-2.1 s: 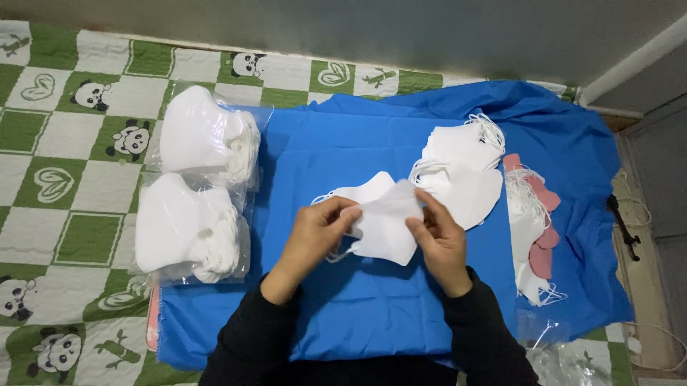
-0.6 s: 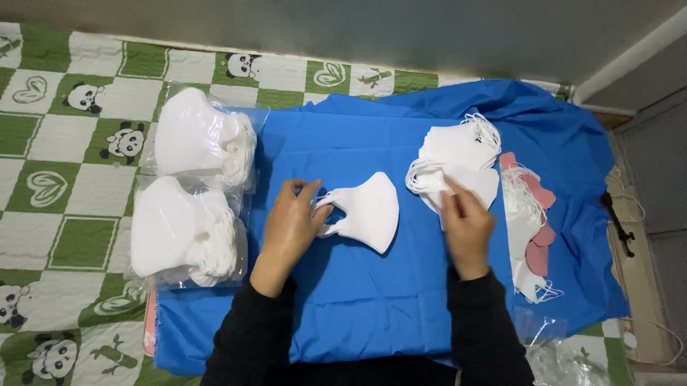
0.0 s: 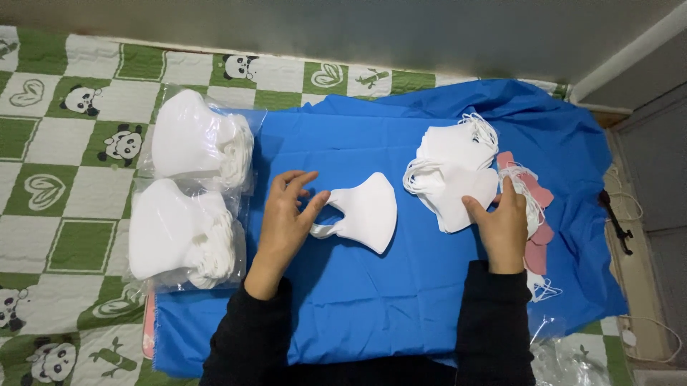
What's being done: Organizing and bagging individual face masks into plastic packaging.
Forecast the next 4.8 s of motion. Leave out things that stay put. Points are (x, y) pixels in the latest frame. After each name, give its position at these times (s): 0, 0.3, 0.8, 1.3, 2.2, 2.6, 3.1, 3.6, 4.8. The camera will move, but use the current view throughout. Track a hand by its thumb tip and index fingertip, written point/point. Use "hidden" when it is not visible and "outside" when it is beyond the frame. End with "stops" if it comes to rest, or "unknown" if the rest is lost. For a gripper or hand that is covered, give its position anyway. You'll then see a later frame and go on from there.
white face mask: (462, 194) (463, 194) (462, 193) (469, 192) (369, 216) (363, 211) stops
left hand: (331, 196)/(316, 176) (331, 196)/(323, 176) (336, 198)/(329, 177) (337, 198)/(330, 176) (321, 207)/(323, 196) (314, 204)/(317, 192) (321, 211)/(323, 193) (326, 215)/(319, 193) (331, 209)/(320, 185)
right hand: (465, 196)/(507, 179) (467, 194)/(511, 176) (463, 194)/(498, 180) (473, 192)/(508, 166) (392, 210)/(388, 189) (388, 205)/(387, 184) (386, 206)/(385, 187) (400, 203)/(399, 185) (461, 194)/(503, 170)

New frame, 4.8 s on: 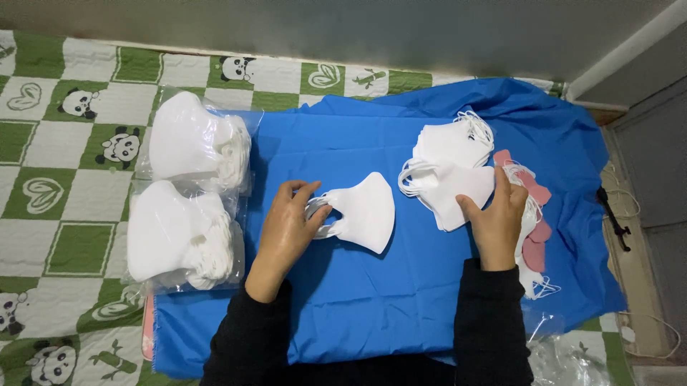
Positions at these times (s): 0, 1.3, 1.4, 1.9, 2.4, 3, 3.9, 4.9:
white face mask: (459, 192) (467, 184) (461, 189) (377, 213) (363, 213) stops
left hand: (329, 210)/(318, 186) (332, 202)/(331, 177) (343, 204)/(342, 176) (330, 208)/(331, 193) (316, 209)/(319, 194) (311, 213)/(320, 198) (326, 208)/(313, 170) (335, 209)/(323, 173)
right hand: (458, 194)/(500, 169) (480, 188)/(514, 162) (477, 198)/(493, 184) (406, 210)/(405, 191) (387, 212)/(384, 192) (385, 214)/(379, 198) (464, 198)/(499, 176) (483, 187)/(499, 172)

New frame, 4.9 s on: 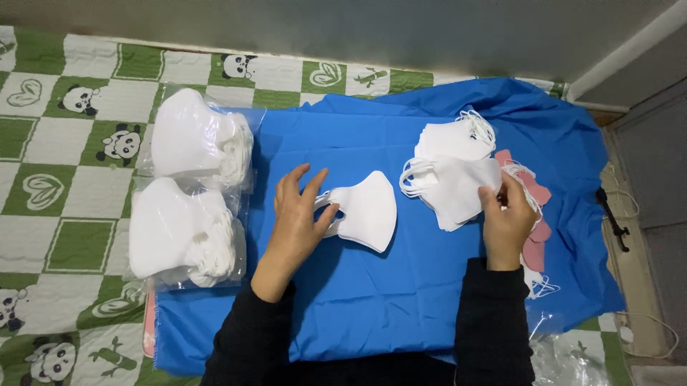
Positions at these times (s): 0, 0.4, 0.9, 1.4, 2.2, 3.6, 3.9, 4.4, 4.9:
white face mask: (465, 188) (442, 212) (371, 213) stops
white face mask: hidden hidden (458, 193) (458, 193) (458, 193) (456, 194) (456, 193) (453, 192) (440, 226)
left hand: (338, 207)/(326, 170) (381, 233)/(358, 172) (328, 204)/(330, 190) (320, 212)/(322, 192) (320, 212)/(319, 192) (338, 205)/(340, 180) (340, 205)/(340, 180) (339, 207)/(341, 181) (373, 231)/(361, 185)
right hand: (485, 186)/(501, 171) (472, 207)/(471, 205) (399, 212)/(403, 183) (388, 210)/(381, 190) (402, 201)/(394, 187) (461, 195)/(490, 167) (463, 195)/(494, 168) (482, 188)/(490, 182) (474, 208)/(482, 200)

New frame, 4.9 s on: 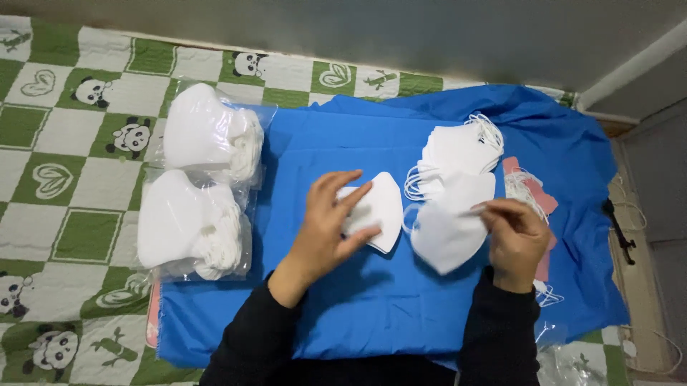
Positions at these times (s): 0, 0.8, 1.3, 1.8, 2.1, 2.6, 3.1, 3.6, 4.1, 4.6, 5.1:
white face mask: (448, 228) (374, 210) (370, 210) hidden hidden hidden hidden hidden hidden hidden hidden
stack of white face masks: (374, 212) (374, 212) (374, 212) (372, 211) (374, 210) (386, 247) (380, 245) (382, 245) (384, 247) (387, 255) (390, 255)
left hand: (382, 230)/(372, 185) (334, 199)/(333, 185) (325, 207)/(333, 186) (355, 210)/(330, 179) (374, 212)/(353, 183) (367, 243)/(375, 233) (373, 251)/(374, 217) (384, 261)/(369, 217) (388, 259)/(377, 228) (388, 262)/(379, 238) (392, 260)/(382, 236)
right hand: (483, 212)/(491, 204) (394, 218)/(400, 189) (390, 221)/(395, 194) (391, 213)/(413, 184) (385, 217)/(413, 184) (402, 264)/(405, 202) (384, 258)/(400, 211) (389, 264)/(412, 218) (367, 279)/(400, 220) (372, 275)/(412, 220) (377, 276)/(418, 216)

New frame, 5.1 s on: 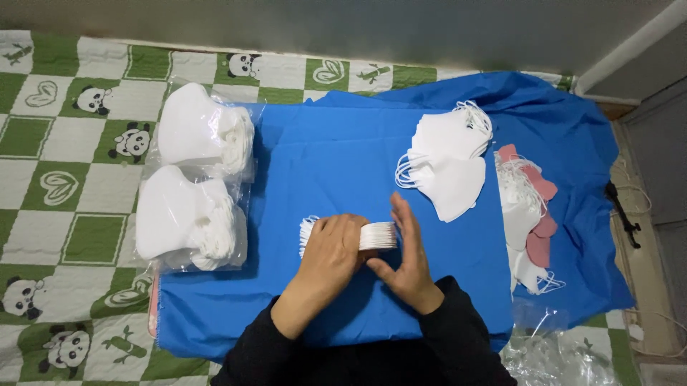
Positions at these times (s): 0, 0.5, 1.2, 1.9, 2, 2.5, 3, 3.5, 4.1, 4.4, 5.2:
stack of white face masks: (371, 236) (367, 235) (358, 225) (364, 225) stops
clear plastic bag: hidden hidden (540, 324) (546, 327) (543, 332) (552, 331) (567, 243) (407, 192) (334, 139) stops
left hand: (379, 245)/(368, 221) (374, 242)/(364, 224) (317, 232)/(320, 210) (324, 218)/(311, 206) (316, 208)/(308, 196) (313, 204)/(311, 191) (347, 212)/(349, 185) (345, 188)/(340, 165) (325, 178)/(299, 155) (324, 183)/(319, 181) (326, 191)/(349, 188)
right hand: (365, 260)/(404, 200) (359, 259)/(381, 207) (375, 217)/(387, 192) (520, 325)/(554, 310) (503, 346)/(540, 327) (580, 337)/(568, 339) (619, 271)/(618, 257) (452, 171)/(447, 151) (371, 176)/(369, 169) (369, 178)/(371, 175) (385, 169)/(376, 163)

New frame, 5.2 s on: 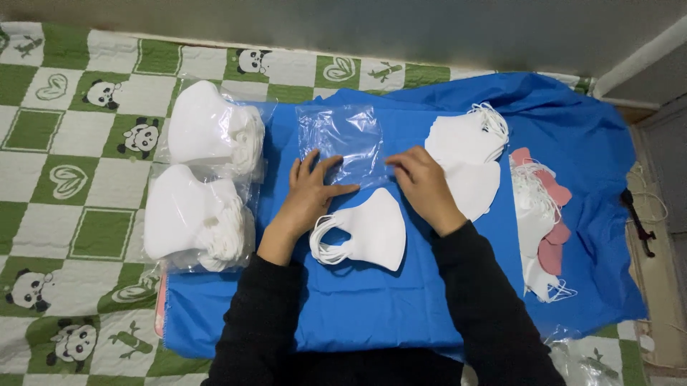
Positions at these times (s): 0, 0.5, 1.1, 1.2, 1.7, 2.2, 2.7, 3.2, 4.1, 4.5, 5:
stack of white face masks: (374, 229) (371, 229) (365, 225) (363, 215) (366, 211) (360, 216) (358, 210) (359, 206) (360, 189) (359, 187) (360, 179)
left hand: (333, 193)/(356, 190) (344, 186)/(347, 186) (353, 190)/(351, 189) (350, 190)/(349, 188) (335, 186)/(348, 174) (341, 175)/(342, 172) (341, 176)/(344, 172) (332, 191)/(337, 183) (317, 186)/(319, 182) (317, 185)/(320, 181) (324, 181)/(324, 183)
right hand: (394, 172)/(385, 165) (380, 235)/(400, 198) (374, 230)/(387, 206) (368, 215)/(380, 192) (367, 209)/(379, 175) (366, 207)/(349, 201) (367, 200)/(350, 189) (361, 225)/(369, 175) (364, 213)/(347, 183) (358, 214)/(335, 187) (361, 206)/(336, 176)

